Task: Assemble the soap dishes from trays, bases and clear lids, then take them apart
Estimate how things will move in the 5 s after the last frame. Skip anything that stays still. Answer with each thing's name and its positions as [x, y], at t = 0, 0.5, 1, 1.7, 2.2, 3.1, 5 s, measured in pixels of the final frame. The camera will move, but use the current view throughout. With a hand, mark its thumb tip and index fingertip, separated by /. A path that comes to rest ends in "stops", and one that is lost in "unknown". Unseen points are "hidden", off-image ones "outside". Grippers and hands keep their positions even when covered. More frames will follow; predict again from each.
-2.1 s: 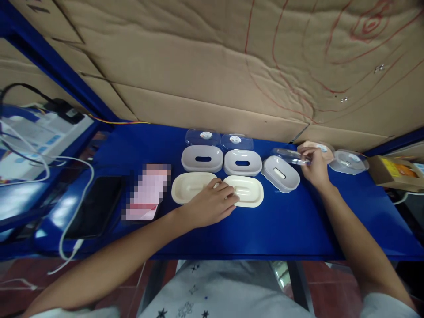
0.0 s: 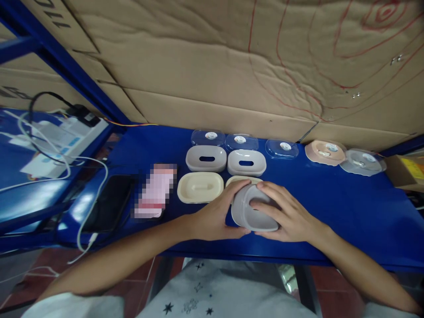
grey slotted soap tray: [256, 208] [261, 207] [291, 172] [285, 168] stops
cream soap dish base: hidden [237, 210] [257, 221] [257, 218] [268, 208] [288, 198] [287, 193]
left hand: [249, 232]/[252, 180] [246, 228]/[250, 179] [240, 237]/[260, 200] [243, 233]/[254, 198] [252, 232]/[253, 191] [240, 208]/[244, 205] unknown
right hand: [257, 229]/[248, 204] [261, 236]/[256, 204] [290, 183]/[289, 164] [284, 185]/[279, 162] [277, 223]/[266, 197] [294, 211]/[282, 187] [310, 164]/[318, 152]

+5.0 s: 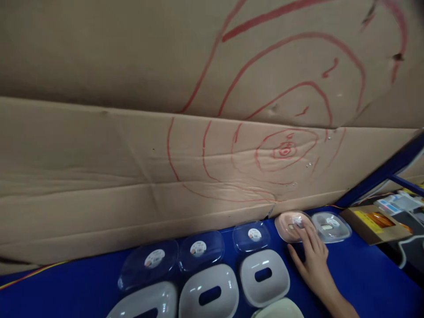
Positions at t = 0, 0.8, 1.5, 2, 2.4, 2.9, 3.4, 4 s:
clear soap dish lid: [295, 223] [296, 245] outside [295, 243] [295, 238] [289, 249] [289, 261] [289, 261]
peach slotted soap tray: [292, 229] [296, 247] outside outside outside outside outside outside
right hand: [290, 246]/[292, 227] [298, 265]/[297, 231] outside [292, 255]/[290, 223] [296, 249]/[297, 225] [301, 260]/[292, 241] outside outside

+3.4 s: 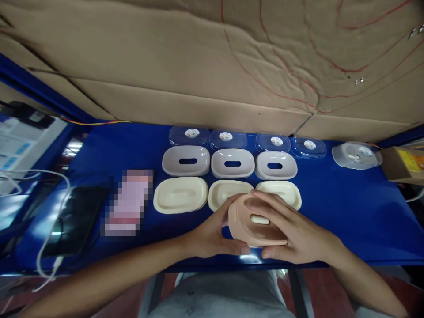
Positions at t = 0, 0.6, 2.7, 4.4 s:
peach slotted soap tray: [258, 222] [259, 218] [316, 170] [316, 170]
cream soap dish base: [260, 220] [263, 243] [324, 218] [320, 202]
clear soap dish lid: [358, 154] [358, 154] [358, 154] [370, 159]
left hand: [249, 258]/[249, 196] [247, 252]/[249, 194] [252, 244]/[260, 218] [248, 250]/[259, 237]
right hand: [260, 257]/[246, 207] [260, 251]/[252, 208] [320, 227]/[319, 202] [353, 170]/[369, 152]

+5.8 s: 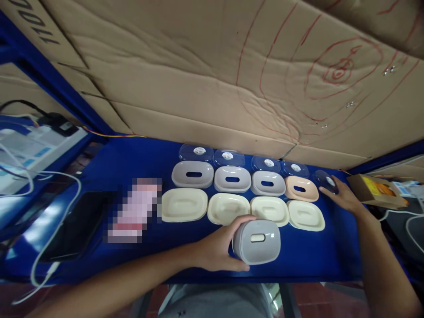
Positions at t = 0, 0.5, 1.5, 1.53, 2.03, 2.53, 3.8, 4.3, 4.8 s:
grey slotted soap tray: [258, 241] [258, 245] [256, 238] [256, 238] [334, 214] [332, 196] [330, 193] stops
cream soap dish base: [258, 238] [257, 245] [258, 240] [258, 240] [257, 248] [255, 244] [344, 240] hidden hidden
left hand: [249, 285]/[255, 219] [249, 290]/[258, 224] [255, 279]/[253, 214] [255, 278]/[254, 214] [251, 282]/[254, 220] [251, 279]/[255, 220] [250, 273]/[261, 254] [248, 269]/[259, 258] [248, 265]/[260, 258]

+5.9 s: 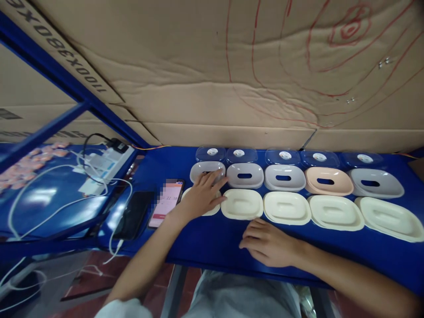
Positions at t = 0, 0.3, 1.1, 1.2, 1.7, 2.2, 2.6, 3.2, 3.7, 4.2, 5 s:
cream soap dish base: [202, 203] [202, 203] [200, 224] [204, 228] [226, 240] [230, 241] [214, 241] [229, 240] stops
grey slotted soap tray: [207, 171] [207, 171] [207, 171] [207, 171] [207, 171] [205, 175] [238, 241] [228, 242] stops
clear soap dish lid: [211, 154] [211, 154] [211, 154] [211, 154] [211, 154] [211, 154] [211, 154] [211, 154] [211, 154] [209, 160] [241, 244]
left hand: [225, 194]/[228, 178] [247, 249]/[241, 246] outside outside [217, 259]/[223, 243] [220, 259]/[221, 231] [219, 272]/[202, 215] [224, 273]/[220, 218] [222, 265]/[223, 221] [222, 267]/[222, 221] [222, 266]/[215, 213]
right hand: [246, 247]/[240, 250] [253, 238]/[243, 241] [203, 250]/[201, 248] [206, 257]/[206, 255] [235, 239]/[224, 236] [215, 188]/[206, 167] [252, 258]/[241, 228] [243, 261]/[228, 232] [224, 188]/[217, 172] [211, 172]/[209, 155] [254, 265]/[243, 236]

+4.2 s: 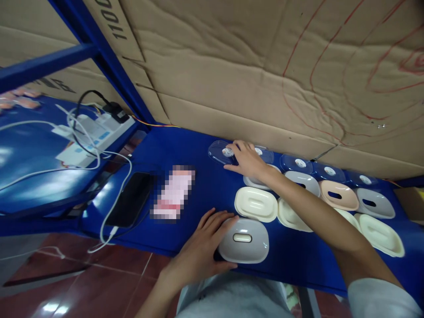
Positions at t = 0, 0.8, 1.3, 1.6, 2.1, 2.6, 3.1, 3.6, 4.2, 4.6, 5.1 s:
cream soap dish base: [242, 238] [243, 237] [239, 239] [239, 239] hidden hidden hidden [217, 145] stops
grey slotted soap tray: [243, 240] [242, 240] [240, 243] [240, 244] [229, 245] [214, 201] [218, 157] [215, 146] stops
clear soap dish lid: [224, 152] [258, 245] [245, 241] [244, 242] [231, 241] [215, 198] [219, 153] [217, 141] stops
grey slotted soap tray: [255, 180] [255, 180] [255, 180] [255, 180] [255, 180] [255, 180] [255, 180] [255, 180] [261, 177] [261, 178] [265, 194]
cream soap dish base: [256, 204] [256, 204] [256, 204] [256, 204] [256, 204] [256, 204] [256, 204] [256, 204] [256, 207] [250, 205] [246, 203]
left hand: [230, 265]/[241, 218] [231, 263]/[234, 210] [232, 264]/[236, 221] [232, 265]/[237, 221] [221, 262]/[234, 228] [211, 213]/[213, 190] [212, 164]/[223, 149] [242, 174]/[247, 161] [244, 220]/[258, 198] [234, 218]/[248, 192] [237, 213]/[245, 180]
right hand: [226, 166]/[226, 147] [268, 266]/[264, 238] [256, 263]/[246, 239] [255, 264]/[246, 239] [241, 268]/[237, 236] [239, 259]/[234, 232] [236, 263]/[230, 240] [234, 264]/[228, 245] [275, 197]/[269, 179] [270, 191]/[265, 170] [274, 208]/[274, 185]

